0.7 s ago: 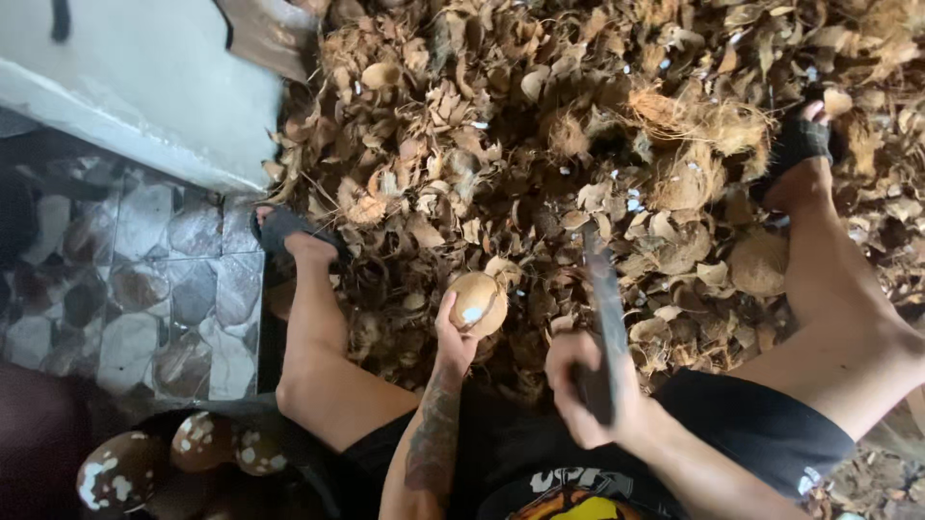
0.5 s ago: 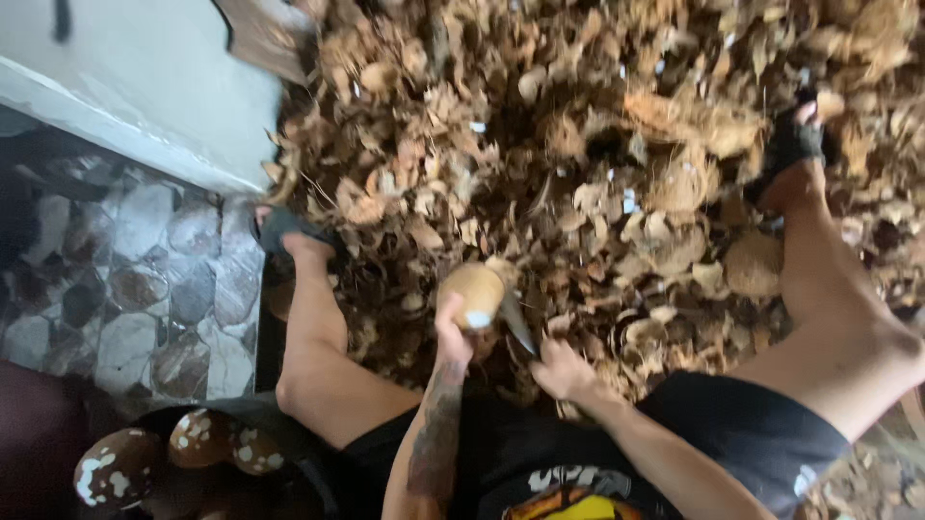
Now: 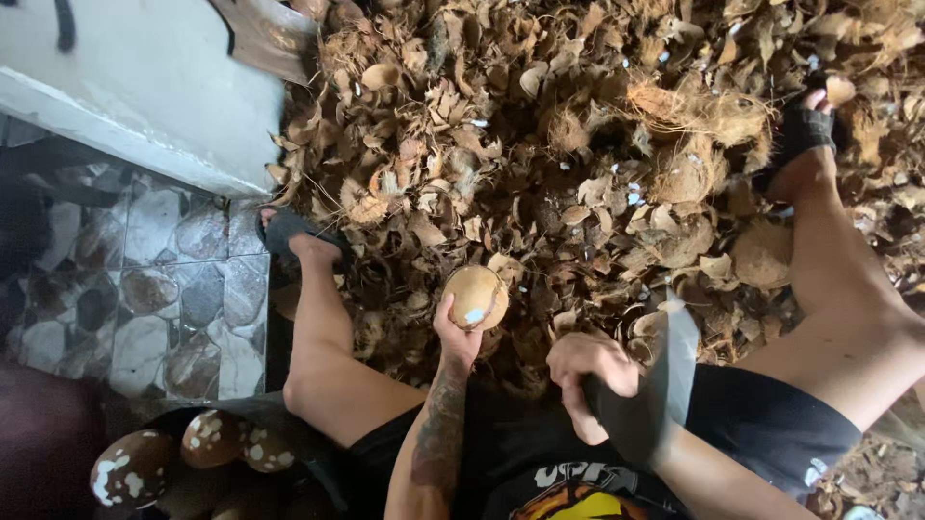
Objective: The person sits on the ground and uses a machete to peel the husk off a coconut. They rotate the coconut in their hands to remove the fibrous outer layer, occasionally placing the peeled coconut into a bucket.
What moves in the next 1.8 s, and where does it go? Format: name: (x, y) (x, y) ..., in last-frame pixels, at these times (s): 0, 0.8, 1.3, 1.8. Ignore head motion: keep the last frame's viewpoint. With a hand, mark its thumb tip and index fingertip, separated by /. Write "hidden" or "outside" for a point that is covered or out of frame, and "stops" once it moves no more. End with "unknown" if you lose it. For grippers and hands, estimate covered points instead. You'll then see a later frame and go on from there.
light brown coconut: (476, 299) (484, 313) (482, 313) (477, 323)
steel machete: (658, 383) (547, 327) (559, 342) (552, 315)
left hand: (451, 297)/(462, 285) (474, 299)/(476, 295) (458, 298)/(471, 298) (474, 331)/(464, 295)
right hand: (558, 381)/(558, 384) (555, 358)/(562, 381) (553, 381)/(554, 384) (552, 371)/(557, 380)

